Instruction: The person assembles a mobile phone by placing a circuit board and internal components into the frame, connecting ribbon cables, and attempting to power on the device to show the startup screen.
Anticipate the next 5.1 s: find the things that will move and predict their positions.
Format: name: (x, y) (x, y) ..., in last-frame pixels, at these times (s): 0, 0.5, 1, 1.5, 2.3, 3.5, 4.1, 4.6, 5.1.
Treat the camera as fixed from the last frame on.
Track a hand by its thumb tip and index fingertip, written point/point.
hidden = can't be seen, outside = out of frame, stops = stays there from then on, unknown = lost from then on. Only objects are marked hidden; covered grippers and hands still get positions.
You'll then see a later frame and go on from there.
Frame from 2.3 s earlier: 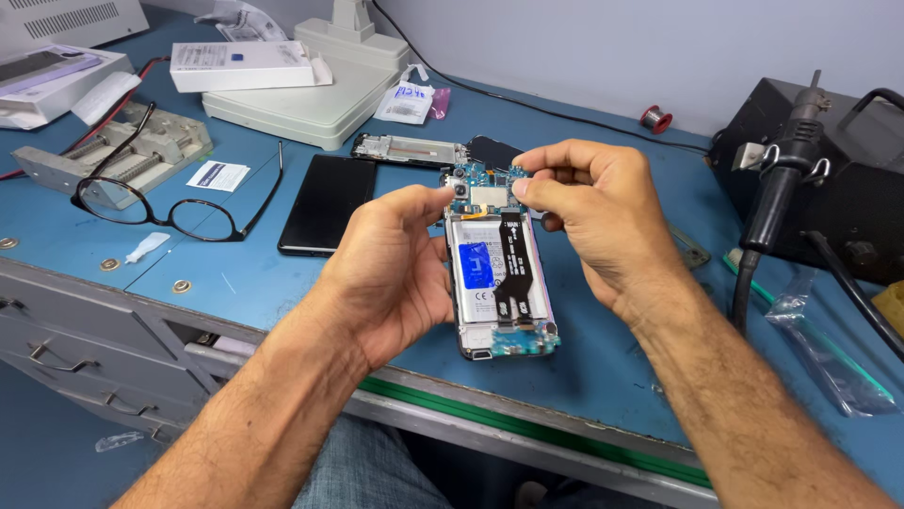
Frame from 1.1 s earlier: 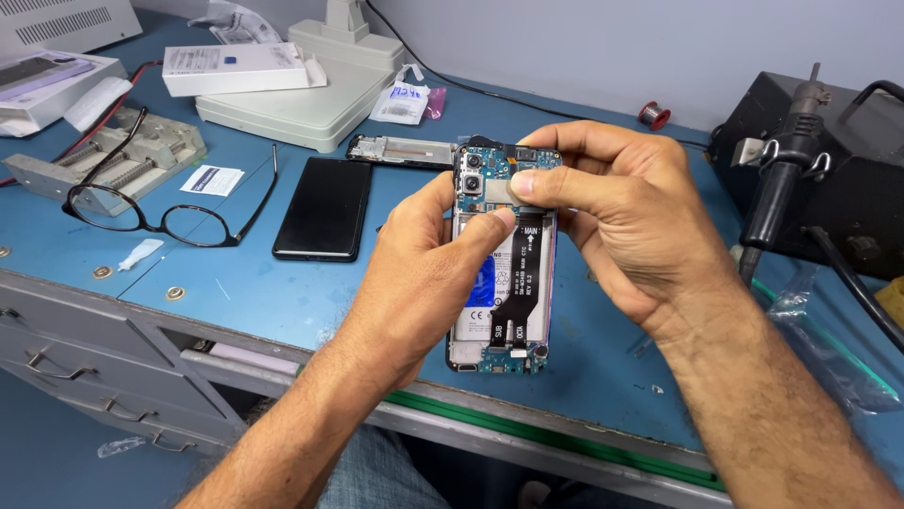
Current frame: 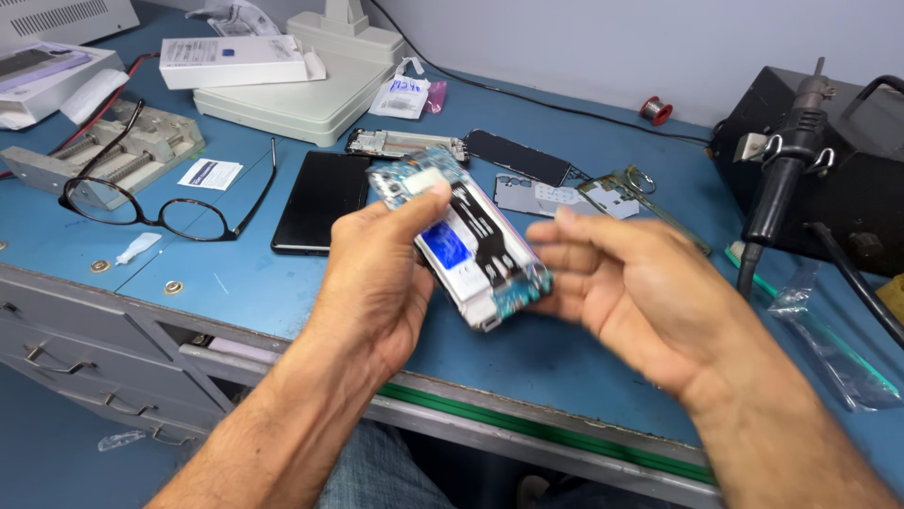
opened Samsung smartphone: (460, 238) (442, 220) (448, 217) (457, 220) (464, 209) (457, 201) (468, 196) (468, 190) (476, 192)
left hand: (438, 183)/(451, 184) (485, 217)/(443, 183) (497, 233)/(445, 193) (508, 241)/(445, 186) (518, 244)/(442, 174) (516, 236)/(433, 171) (524, 234)/(442, 160) (529, 234)/(437, 152) (558, 220)/(454, 157)
right hand: (566, 206)/(533, 232) (528, 260)/(508, 243) (542, 255)/(523, 243) (558, 238)/(532, 224) (569, 234)/(548, 220) (587, 234)/(552, 220) (579, 224)/(558, 212) (583, 224)/(558, 218) (588, 228)/(566, 219)

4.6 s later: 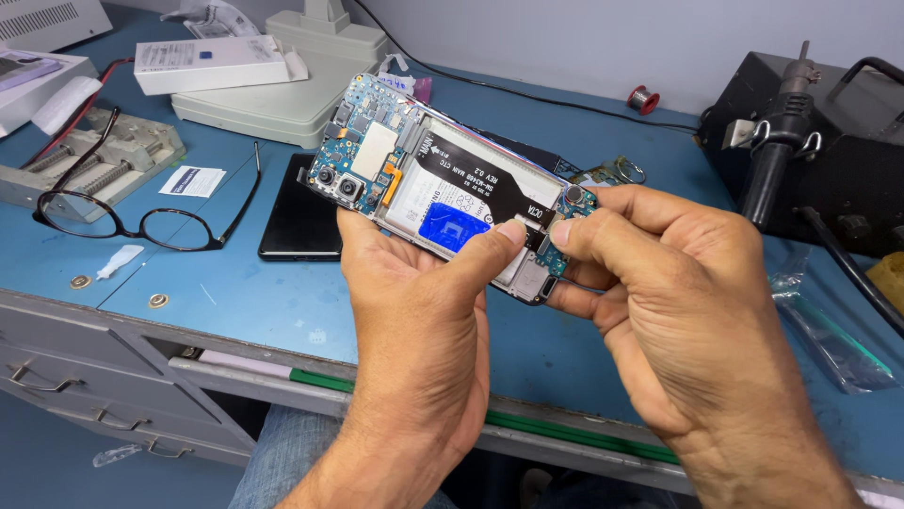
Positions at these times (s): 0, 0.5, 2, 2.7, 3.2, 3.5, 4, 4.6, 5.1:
opened Samsung smartphone: (452, 189) (460, 191) (456, 223) (463, 233) (482, 214) (487, 215) (487, 221) (482, 223) (469, 213)
left hand: (515, 233)/(419, 152) (544, 217)/(436, 156) (532, 239)/(433, 192) (534, 252)/(441, 199) (552, 238)/(471, 178) (558, 238)/(473, 182) (560, 246)/(476, 195) (541, 239)/(465, 191) (545, 254)/(449, 178)
right hand: (570, 221)/(545, 215) (576, 225)/(553, 215) (565, 243)/(550, 247) (563, 262)/(544, 251) (584, 254)/(569, 220) (593, 251)/(580, 223) (590, 256)/(573, 239) (592, 255)/(574, 241) (577, 257)/(559, 242)

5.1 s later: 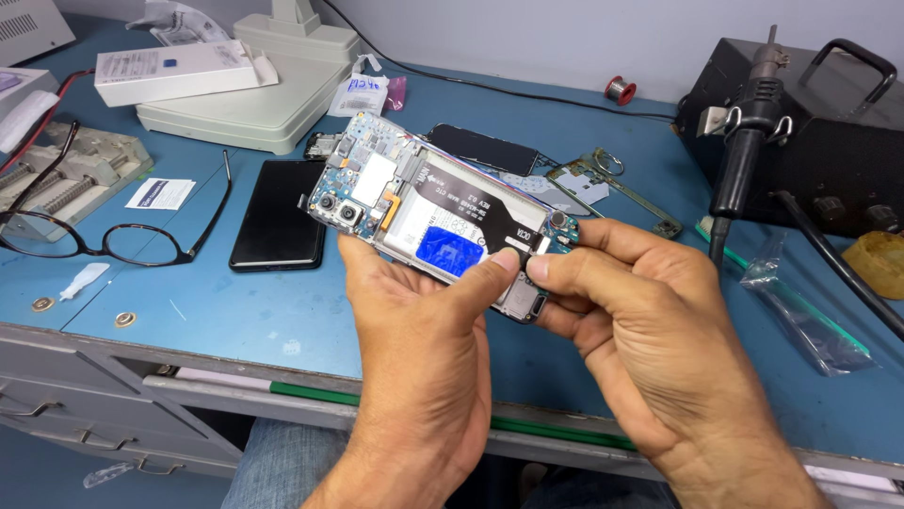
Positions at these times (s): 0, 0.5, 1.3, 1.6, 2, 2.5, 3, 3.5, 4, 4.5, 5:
opened Samsung smartphone: (442, 216) (447, 230) (440, 269) (465, 268) (477, 278) (477, 284) stops
green phone midframe: (613, 198) (613, 198) (613, 198) (613, 198) (613, 198) (613, 198) (613, 198) (611, 200) (602, 164) (498, 262) (467, 284)
left hand: (514, 257)/(417, 182) (521, 268)/(427, 190) (506, 301)/(439, 265) (426, 287)/(411, 218) (410, 295)/(400, 231) (359, 227)/(364, 186) (364, 142)/(384, 112) (398, 159)/(394, 119) (413, 195)/(422, 134) (411, 240)/(407, 268) (410, 281)/(379, 296)
right hand: (549, 256)/(533, 242) (568, 249)/(537, 252) (499, 346)/(493, 263) (521, 336)/(501, 271) (558, 325)/(527, 268) (530, 340)/(512, 280) (532, 339)/(502, 274) (629, 229)/(654, 195) (625, 186)/(633, 167) (530, 211)/(516, 244) (506, 342)/(507, 261)

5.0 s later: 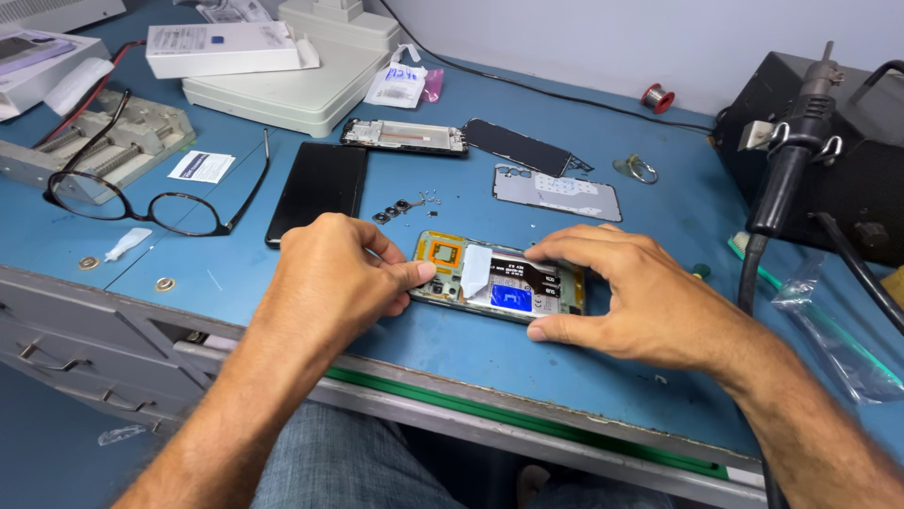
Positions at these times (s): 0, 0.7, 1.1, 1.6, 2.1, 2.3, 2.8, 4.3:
left hand: (434, 271)/(402, 283) (447, 260)/(439, 228) (453, 272)/(440, 218) (452, 276)/(439, 223) (447, 275)/(440, 235) (451, 275)/(448, 220) (454, 265)/(447, 226) (453, 333)/(455, 217)
right hand: (525, 340)/(531, 260) (541, 332)/(545, 260) (537, 335)/(539, 261) (508, 340)/(479, 303) (495, 344)/(481, 304) (497, 339)/(475, 287) (499, 334)/(484, 280) (496, 330)/(471, 304)

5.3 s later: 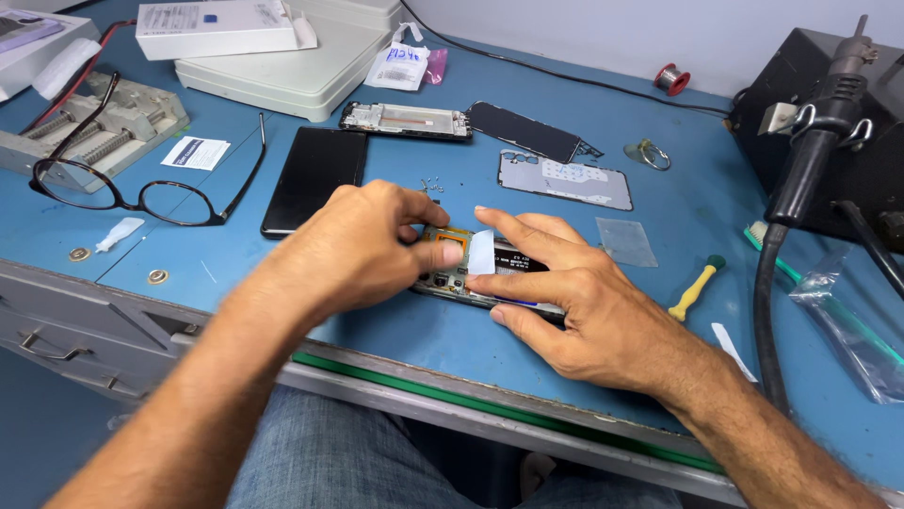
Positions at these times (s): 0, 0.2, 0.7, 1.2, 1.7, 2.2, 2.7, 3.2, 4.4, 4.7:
opened Samsung smartphone: (492, 273) (492, 273) (489, 275) (487, 277) (491, 277) (488, 275) (492, 276) (495, 286) (527, 251) (544, 239)
left hand: (465, 255)/(439, 214) (466, 262)/(431, 220) (465, 274)/(450, 225) (446, 271)/(453, 229) (461, 277)/(455, 233) (462, 274)/(456, 228) (450, 251)/(450, 222) (404, 283)/(401, 265) (475, 239)/(435, 189) (489, 210)/(463, 181)
right hand: (497, 322)/(469, 293) (496, 322)/(468, 291) (500, 326)/(471, 293) (508, 327)/(496, 261) (509, 329)/(475, 292) (508, 329)/(475, 293) (502, 319)/(490, 251) (509, 337)/(520, 265) (554, 280)/(545, 212) (571, 238)/(569, 184)

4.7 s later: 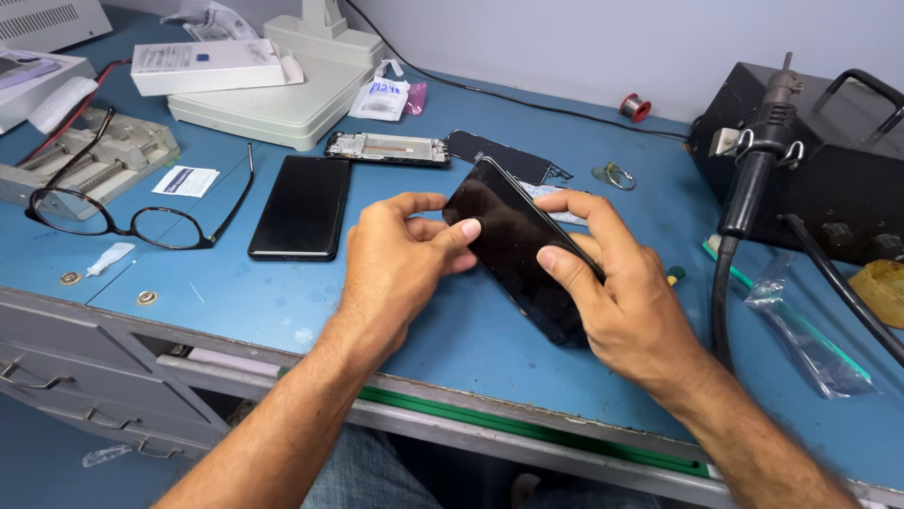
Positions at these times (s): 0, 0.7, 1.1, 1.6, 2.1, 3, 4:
opened Samsung smartphone: (523, 252) (513, 258) (513, 256) (496, 251) (493, 246) (510, 249) (505, 254)
left hand: (472, 226)/(448, 199) (438, 196)/(449, 202) (501, 231)/(447, 194) (413, 162)/(438, 196) (415, 155)/(442, 174) (444, 186)/(459, 171) (435, 200)/(448, 186)
right hand: (546, 250)/(543, 201) (544, 243)/(530, 226) (548, 245)/(540, 222) (534, 251)/(528, 210) (527, 256)/(529, 211) (545, 246)/(541, 212) (541, 250)/(533, 217)

